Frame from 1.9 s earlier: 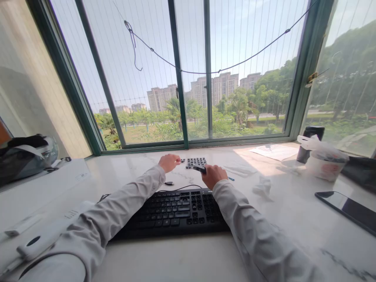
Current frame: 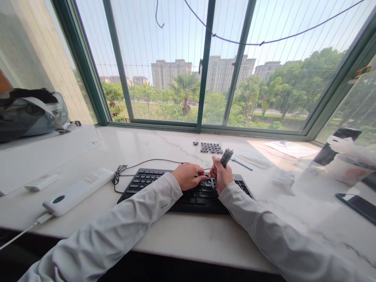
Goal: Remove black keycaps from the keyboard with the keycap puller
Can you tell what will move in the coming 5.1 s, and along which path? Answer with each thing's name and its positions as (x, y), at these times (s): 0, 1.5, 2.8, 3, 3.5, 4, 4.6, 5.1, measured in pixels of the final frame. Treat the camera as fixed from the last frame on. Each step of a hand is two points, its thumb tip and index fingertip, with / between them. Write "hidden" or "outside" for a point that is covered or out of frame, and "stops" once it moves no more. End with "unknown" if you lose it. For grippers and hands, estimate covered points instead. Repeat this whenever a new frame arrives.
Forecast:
dark keycap puller tool: (224, 161) (221, 159) (221, 161) (222, 164) (222, 164) (228, 171) (244, 157) (228, 151)
left hand: (206, 178)/(203, 179) (204, 179)/(203, 180) (211, 189)/(209, 183) (211, 189)/(209, 183) (211, 188)/(209, 182) (212, 186)/(210, 181) (205, 169)/(207, 164) (205, 168)/(206, 161)
right hand: (212, 155)/(217, 167) (209, 155)/(215, 167) (208, 159)/(215, 171) (209, 161)/(214, 174) (209, 162)/(213, 176) (212, 163)/(218, 178) (235, 149)/(231, 163) (218, 151)/(221, 162)

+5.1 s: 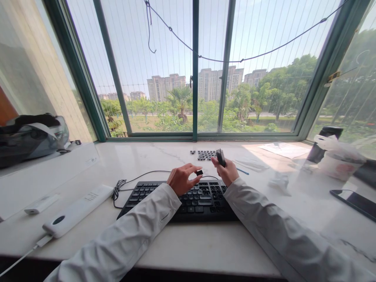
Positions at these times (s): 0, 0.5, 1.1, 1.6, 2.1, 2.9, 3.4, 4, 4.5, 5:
dark keycap puller tool: (221, 158) (214, 162) (211, 161) (214, 164) (217, 166) (216, 167) (216, 168) (215, 168) (212, 159) (226, 153)
small black keycap: (199, 172) (198, 171) (199, 172) (198, 172) (190, 164) (194, 152) stops
left hand: (201, 177)/(202, 170) (200, 176)/(200, 171) (201, 176)/(201, 172) (199, 175)/(199, 171) (191, 165)/(191, 163) (196, 154)/(194, 152) (193, 156)/(193, 153) (196, 152)/(194, 153) (197, 151)/(196, 149) (196, 173)/(194, 173)
right hand: (212, 160)/(216, 169) (207, 163)/(208, 165) (206, 164)/(208, 171) unknown

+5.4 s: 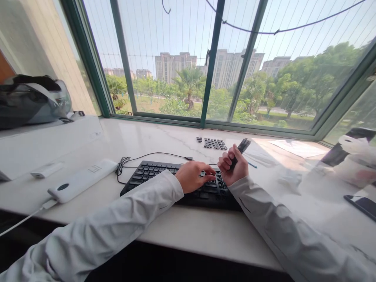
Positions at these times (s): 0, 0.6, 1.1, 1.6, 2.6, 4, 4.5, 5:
dark keycap puller tool: (239, 153) (241, 154) (234, 157) (233, 158) (228, 164) (232, 168) (238, 173) (220, 164)
left hand: (216, 179)/(216, 176) (215, 177)/(213, 179) (215, 181)/(214, 181) (213, 179)/(210, 180) (214, 190)/(215, 184) (215, 191)/(214, 184) (216, 188)/(215, 183) (206, 168)/(211, 161)
right hand: (233, 144)/(234, 159) (232, 145)/(236, 160) (225, 149)/(230, 164) (223, 148)/(227, 164) (214, 158)/(220, 177) (218, 160)/(220, 179) (221, 162)/(222, 183) (213, 162)/(217, 166)

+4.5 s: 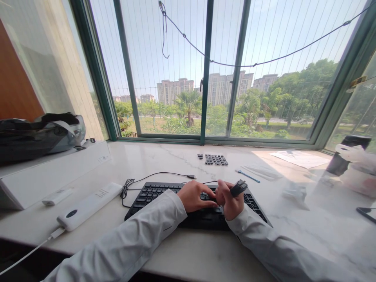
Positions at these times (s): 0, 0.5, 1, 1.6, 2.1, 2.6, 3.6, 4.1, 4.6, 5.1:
dark keycap puller tool: (237, 190) (221, 180) (217, 187) (219, 179) (219, 178) (219, 180) (222, 174) (221, 175) (223, 172) (223, 171)
left hand: (219, 206)/(217, 201) (207, 186)/(211, 178) (208, 184)/(207, 179) (208, 184)/(208, 175) (206, 183)/(207, 178) (207, 183)/(208, 178) (207, 180)/(208, 175) (207, 180)/(209, 174) (207, 177)/(207, 172) (208, 176)/(209, 170)
right hand: (220, 179)/(224, 200) (214, 179)/(218, 182) (217, 184)/(211, 178) (218, 182)/(217, 186) (213, 181)/(216, 186) (213, 184)/(214, 184) (213, 178)/(214, 183) (213, 178)/(214, 182) (213, 175)/(213, 178) (211, 174)/(213, 177)

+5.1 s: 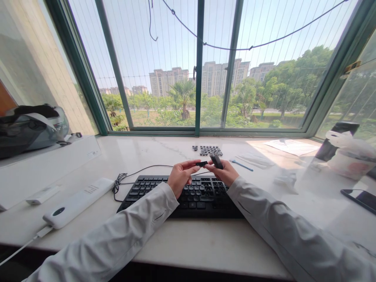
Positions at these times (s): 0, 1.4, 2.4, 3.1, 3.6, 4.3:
right hand: (204, 165)/(207, 167) (205, 165)/(204, 165) (204, 165)/(204, 165) (208, 162)/(203, 159) (208, 163)/(206, 161) (208, 160)/(208, 165)

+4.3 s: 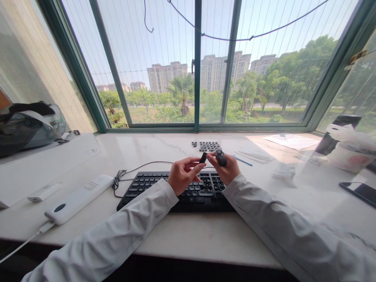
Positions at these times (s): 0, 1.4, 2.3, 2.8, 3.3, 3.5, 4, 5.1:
dark keycap puller tool: (221, 158) (226, 160) (218, 159) (214, 177) (214, 177) (214, 178) (214, 181) (214, 181)
wide black keycap: (203, 158) (204, 158) (206, 172) (207, 188) stops
left hand: (206, 165)/(205, 161) (203, 163)/(200, 157) (206, 178)/(204, 174) (205, 190)/(207, 187) (207, 191)/(206, 188) (206, 191)/(206, 189) (203, 190)/(205, 191) (203, 189)/(203, 190)
right hand: (208, 156)/(208, 161) (210, 157)/(205, 157) (208, 165)/(210, 169) (211, 190)/(209, 185) (211, 188)/(213, 184) (211, 189)/(210, 185) (212, 190)/(214, 187) (212, 188)/(214, 184)

